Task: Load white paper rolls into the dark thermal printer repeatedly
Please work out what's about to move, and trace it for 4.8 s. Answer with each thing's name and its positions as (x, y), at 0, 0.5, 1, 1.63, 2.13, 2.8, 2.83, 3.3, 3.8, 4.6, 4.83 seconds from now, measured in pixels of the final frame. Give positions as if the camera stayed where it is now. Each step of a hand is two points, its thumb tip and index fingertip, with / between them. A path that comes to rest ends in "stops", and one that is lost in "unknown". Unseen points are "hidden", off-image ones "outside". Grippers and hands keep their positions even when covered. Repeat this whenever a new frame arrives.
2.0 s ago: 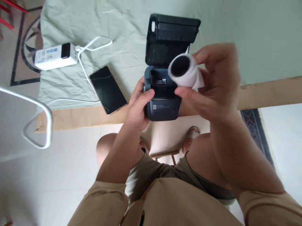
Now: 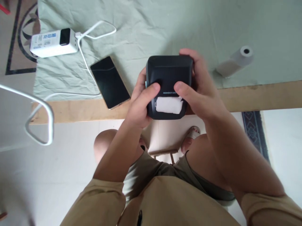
dark thermal printer: (168, 87) (165, 88) (171, 87) (175, 89) (166, 84) (168, 85) (168, 84) (169, 84) (170, 88) (171, 89) (167, 86)
thin white paper roll with wide black core: hidden hidden (172, 79) (176, 86) (187, 78) (200, 69) stops
thick white paper roll with narrow core: (236, 61) (236, 61) (236, 61) (236, 61) (236, 61) (236, 61) (236, 61) (250, 50) (196, 63) (175, 84) (167, 85)
left hand: (155, 82)/(157, 68) (145, 83)/(144, 90) (153, 78)/(163, 71) (166, 89)/(168, 67) (152, 79)/(157, 71) (154, 81)/(159, 68) (154, 80)/(159, 68) (153, 79)/(160, 67) (158, 82)/(162, 67) (162, 86)/(162, 68) (159, 81)/(161, 70)
right hand: (175, 86)/(178, 55) (173, 101)/(180, 47) (206, 55)/(216, 43) (180, 92)/(177, 77) unknown

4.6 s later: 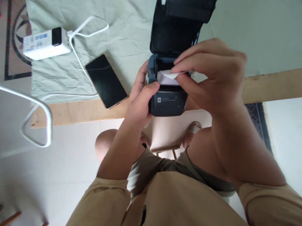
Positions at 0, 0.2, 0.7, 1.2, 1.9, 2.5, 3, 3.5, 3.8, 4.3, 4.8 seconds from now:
dark thermal printer: (168, 84) (163, 81) (165, 81) (170, 81) (166, 85) (166, 85) (163, 81) (160, 78) (171, 81) (174, 83) (171, 80)
thick white paper roll with narrow core: (169, 78) (161, 80) (166, 81) hidden hidden hidden hidden hidden (173, 79) (186, 77) (212, 61)
left hand: (158, 81)/(157, 62) (154, 76)/(156, 64) (160, 87)/(152, 59) (168, 97)/(153, 59) (159, 84)/(159, 69) (156, 84)/(160, 67) unknown
right hand: (182, 71)/(174, 75) (166, 100)/(165, 98) (171, 91)/(178, 41) unknown

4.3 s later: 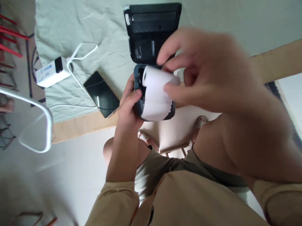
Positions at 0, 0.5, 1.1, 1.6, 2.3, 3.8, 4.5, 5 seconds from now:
dark thermal printer: (154, 87) (150, 84) (142, 81) (141, 82) hidden (150, 87) (156, 90) (156, 92)
thin white paper roll with wide black core: (166, 62) (166, 62) (171, 79) (178, 60) (162, 78) hidden hidden hidden
thick white paper roll with narrow core: (159, 80) (182, 61) (209, 40) stops
left hand: (137, 86)/(144, 73) (130, 84)/(141, 76) (123, 85)/(136, 76) (123, 86)/(132, 75) unknown

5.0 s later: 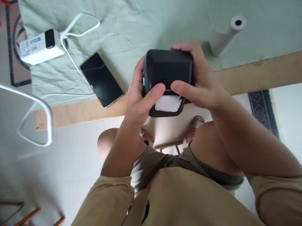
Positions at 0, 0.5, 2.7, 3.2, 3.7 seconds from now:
thin white paper roll with wide black core: hidden hidden (166, 79) (167, 78) (218, 45)
left hand: (162, 86)/(154, 58) (161, 87)/(156, 58) (150, 77)/(154, 55) (155, 83)/(155, 59) (153, 77)/(154, 54)
right hand: (172, 88)/(171, 52) (173, 91)/(172, 52) (187, 64)/(183, 35) (170, 81)/(166, 62) (231, 32)/(217, 29)

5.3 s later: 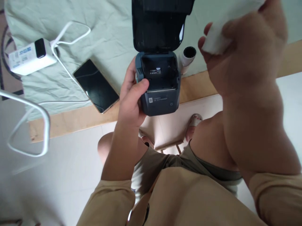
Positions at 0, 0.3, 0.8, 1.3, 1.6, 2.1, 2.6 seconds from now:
dark thermal printer: (158, 80) (158, 80) (158, 81) (157, 81) (158, 81) (159, 82) (165, 82)
thick white paper roll with narrow core: hidden (172, 64) (170, 65) (164, 76) (165, 75) (160, 85) (167, 88)
left hand: (147, 78)/(144, 57) (149, 77)/(146, 57) (147, 79)/(146, 57) (149, 79)/(144, 59) (148, 78)/(147, 60) (159, 91)/(145, 60) (166, 104)/(148, 54)

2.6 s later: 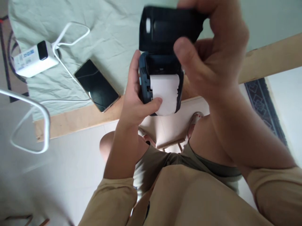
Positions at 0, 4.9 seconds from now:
dark thermal printer: (161, 78) (159, 70)
left hand: (163, 101)/(144, 51) (154, 75)/(148, 56)

